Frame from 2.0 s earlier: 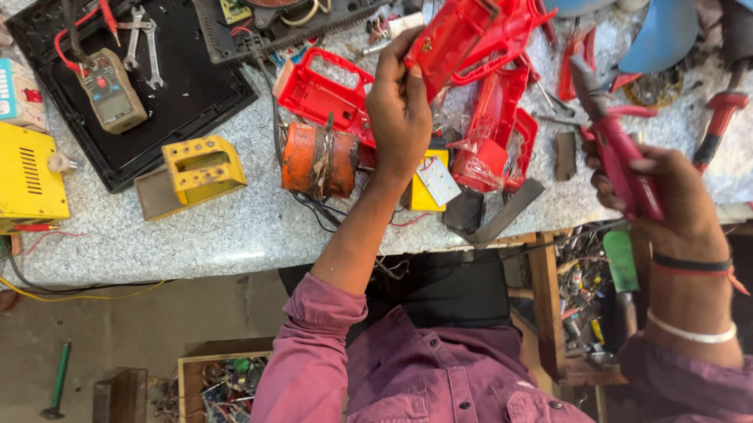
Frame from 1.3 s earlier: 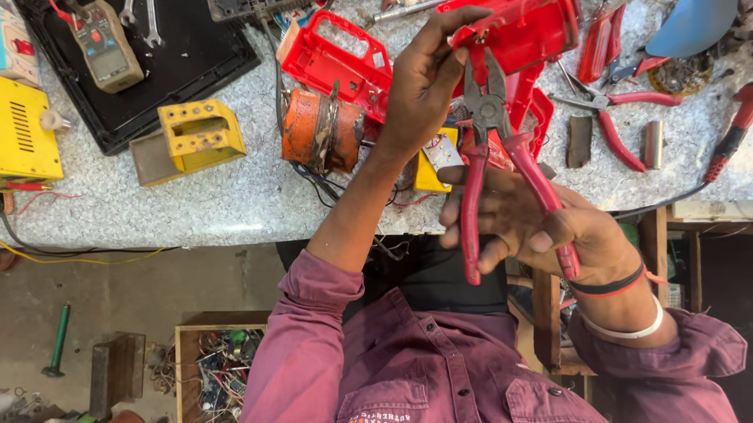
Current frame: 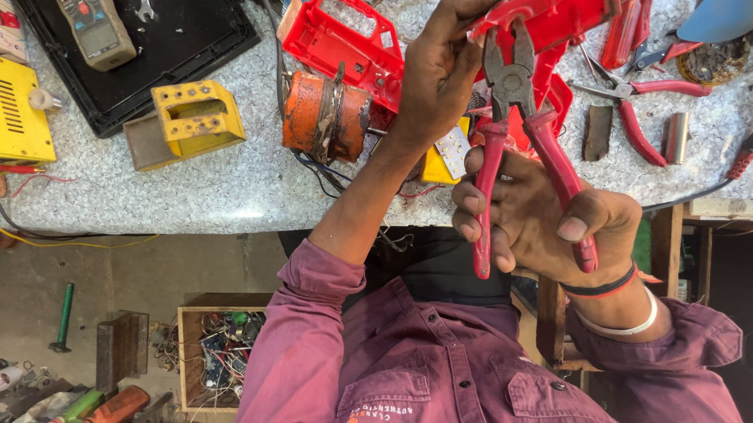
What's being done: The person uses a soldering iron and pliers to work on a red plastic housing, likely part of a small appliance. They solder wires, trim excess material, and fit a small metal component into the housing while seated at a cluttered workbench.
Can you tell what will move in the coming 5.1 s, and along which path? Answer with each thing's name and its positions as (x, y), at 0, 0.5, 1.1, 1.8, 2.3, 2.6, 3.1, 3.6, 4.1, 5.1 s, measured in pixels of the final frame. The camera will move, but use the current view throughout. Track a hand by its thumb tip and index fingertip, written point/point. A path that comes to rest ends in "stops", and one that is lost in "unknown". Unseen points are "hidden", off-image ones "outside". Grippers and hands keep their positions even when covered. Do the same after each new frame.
large red-handled combination pliers: (520, 135) (521, 148) (518, 133) (593, 148) (658, 63) (668, 76) stops
short curved red plastic housing piece: (547, 20) (535, 22) (545, 22) (496, 26) (527, 4) outside outside outside outside outside
left hand: (484, 35)/(493, 4) (482, 30)/(488, 3) (489, 39)/(487, 3) (467, 24)/outside outside outside (497, 7)/outside (495, 3)/outside (497, 1)/outside outside
right hand: (592, 235)/(477, 164) (562, 249)/(484, 150) (587, 222)/(468, 159) (620, 246)/(563, 165) (651, 75)/(689, 54) outside outside outside outside outside

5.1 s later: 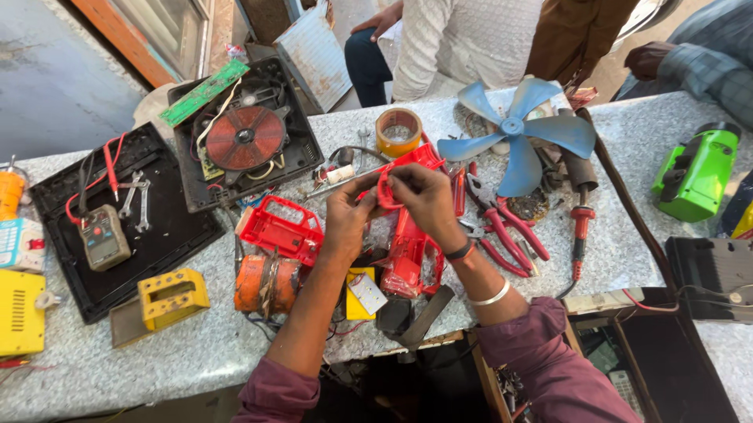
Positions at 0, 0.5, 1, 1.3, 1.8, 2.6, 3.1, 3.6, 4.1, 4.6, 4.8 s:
short curved red plastic housing piece: (394, 184) (398, 185) (408, 183) (413, 184) (405, 188) (392, 179) (403, 188) (390, 165) stops
small black and metal socket: hidden hidden hidden hidden (396, 191) (404, 186) (420, 198) hidden hidden hidden hidden
left hand: (377, 191)/(381, 179) (386, 193)/(386, 177) (393, 197)/(387, 176) (398, 199)/(393, 177) (401, 201)/(391, 182) (418, 214)/(380, 174) (430, 221)/(395, 185) (399, 200)/(381, 180) (401, 200)/(389, 195) (399, 197)/(386, 180) (385, 189)/(381, 185)
right hand: (391, 179)/(391, 174) (397, 186)/(396, 178) (402, 179)/(395, 173) (417, 175)/(407, 168) (414, 185)/(408, 174) (414, 187)/(403, 173) (434, 173)/(405, 174) (410, 187)/(407, 177) stops

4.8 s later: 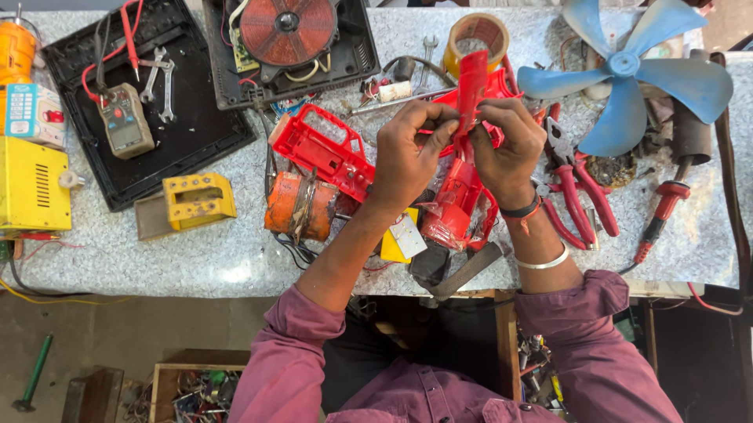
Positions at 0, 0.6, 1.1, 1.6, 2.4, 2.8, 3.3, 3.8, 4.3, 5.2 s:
short curved red plastic housing piece: (472, 88) (461, 94) (477, 93) (478, 87) (467, 96) (488, 90) (483, 92) (468, 97) (463, 120) (504, 140)
small black and metal socket: hidden hidden (474, 105) (464, 109) hidden hidden hidden hidden hidden (448, 129)
left hand: (454, 122)/(450, 116) (450, 130)/(446, 120) (454, 120)/(451, 102) (453, 117)/(447, 122) (450, 125)/(448, 117) (457, 132)/(458, 125) (458, 125)/(461, 100) (450, 118)/(454, 108) (432, 114)/(439, 115) (452, 137)/(421, 73)
right hand: (476, 124)/(481, 112) (463, 130)/(470, 117) (491, 110)/(495, 101) (478, 113)/(487, 108) (468, 118)/(475, 113) (486, 114)/(496, 104) (473, 117)/(483, 111) (466, 121)/(474, 117) (478, 128)/(485, 125) (536, 116)/(544, 114)

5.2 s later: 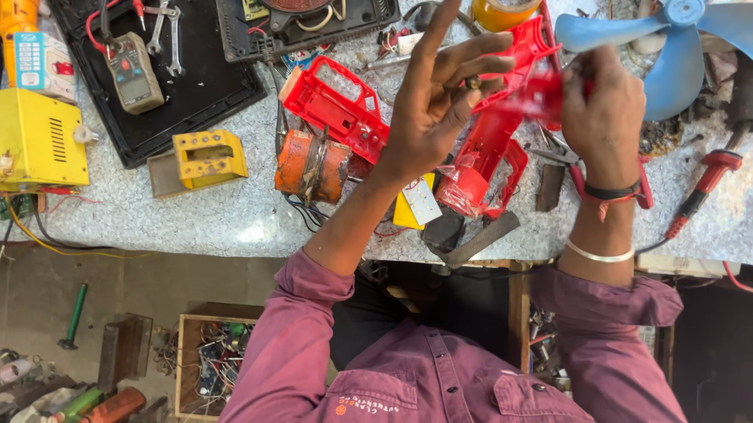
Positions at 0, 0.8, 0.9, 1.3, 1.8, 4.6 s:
short curved red plastic housing piece: (535, 98) (537, 152) stops
red housing half with handle and yellow label: (335, 108) (335, 108) (335, 108) (335, 108) (335, 108) (402, 96)
small black and metal socket: (473, 82) (432, 150) (431, 157) (500, 230) (506, 288) hidden
left hand: (478, 92)/(446, 14) (420, 156)/(429, 131) (416, 165)/(424, 129) (473, 229)/(496, 188) (486, 290)/(506, 249) (347, 119)/(343, 100)
right hand: (574, 71)/(583, 69) (627, 118)/(626, 115) (627, 115)/(628, 117) (535, 260)/(560, 230) (501, 315)/(539, 279) (551, 229)/(559, 222)

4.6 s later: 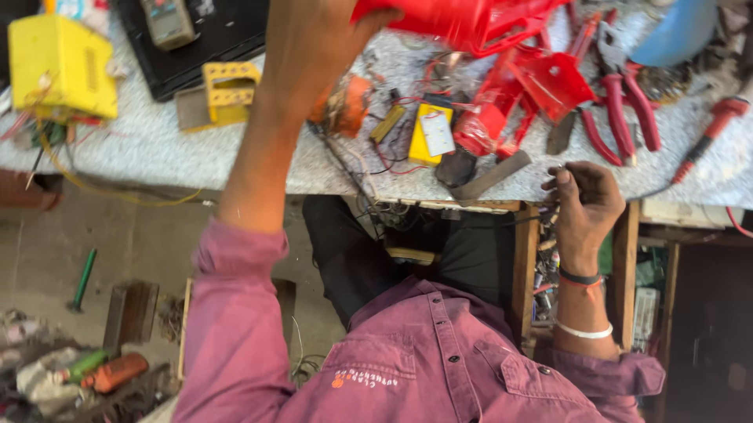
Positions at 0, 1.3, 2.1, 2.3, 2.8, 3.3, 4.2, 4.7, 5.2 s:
red housing half with handle and yellow label: (429, 16) (469, 190) (464, 193) (461, 186) (467, 164) (474, 196) (486, 186) (458, 178) (459, 176)
small black and metal socket: hidden (537, 227) (536, 239) (530, 227) (509, 171) (500, 166) (488, 159) (460, 149) (462, 147)
left hand: (374, 44)/(372, 22) (463, 210)/(486, 214) (448, 203)/(472, 223) (442, 195)/(481, 220) (472, 180)/(473, 167) (457, 186)/(489, 155) (477, 195)/(483, 162) (458, 178)/(457, 148) (458, 178)/(461, 149)
right hand: (562, 172)/(570, 167) (544, 236)/(560, 218) (567, 258)/(588, 224) (543, 300)/(568, 234) (507, 237)/(548, 193) (498, 224)/(524, 178) unknown

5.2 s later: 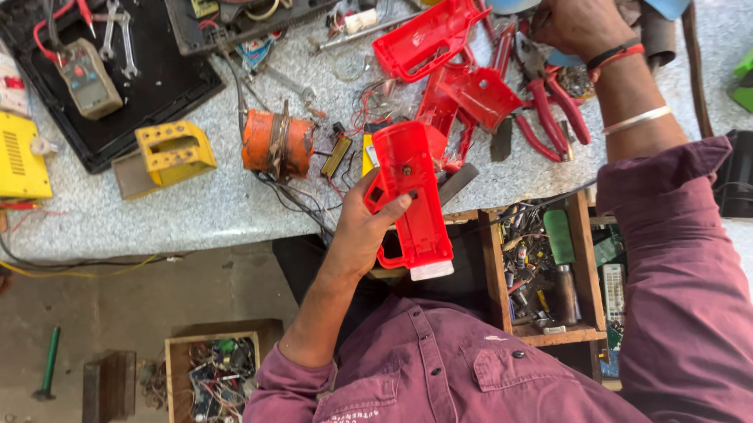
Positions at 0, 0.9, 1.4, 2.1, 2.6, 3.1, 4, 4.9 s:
red housing half with handle and yellow label: (411, 196) (420, 201) (425, 202) (427, 198) (431, 203) stops
small black and metal socket: (406, 169) hidden hidden (420, 178) (424, 184) stops
left hand: (407, 200)/(406, 171) (423, 202)/(415, 174) (424, 216)/(418, 175) (424, 210)/(419, 177) (425, 219)/(421, 178) stops
right hand: (522, 26)/(525, 19) (421, 195)/(417, 183) (423, 194)/(425, 182) (427, 189)/(431, 176) (428, 197)/(429, 180) (432, 196)/(434, 182) (424, 195)/(430, 176) (431, 195)/(431, 179)

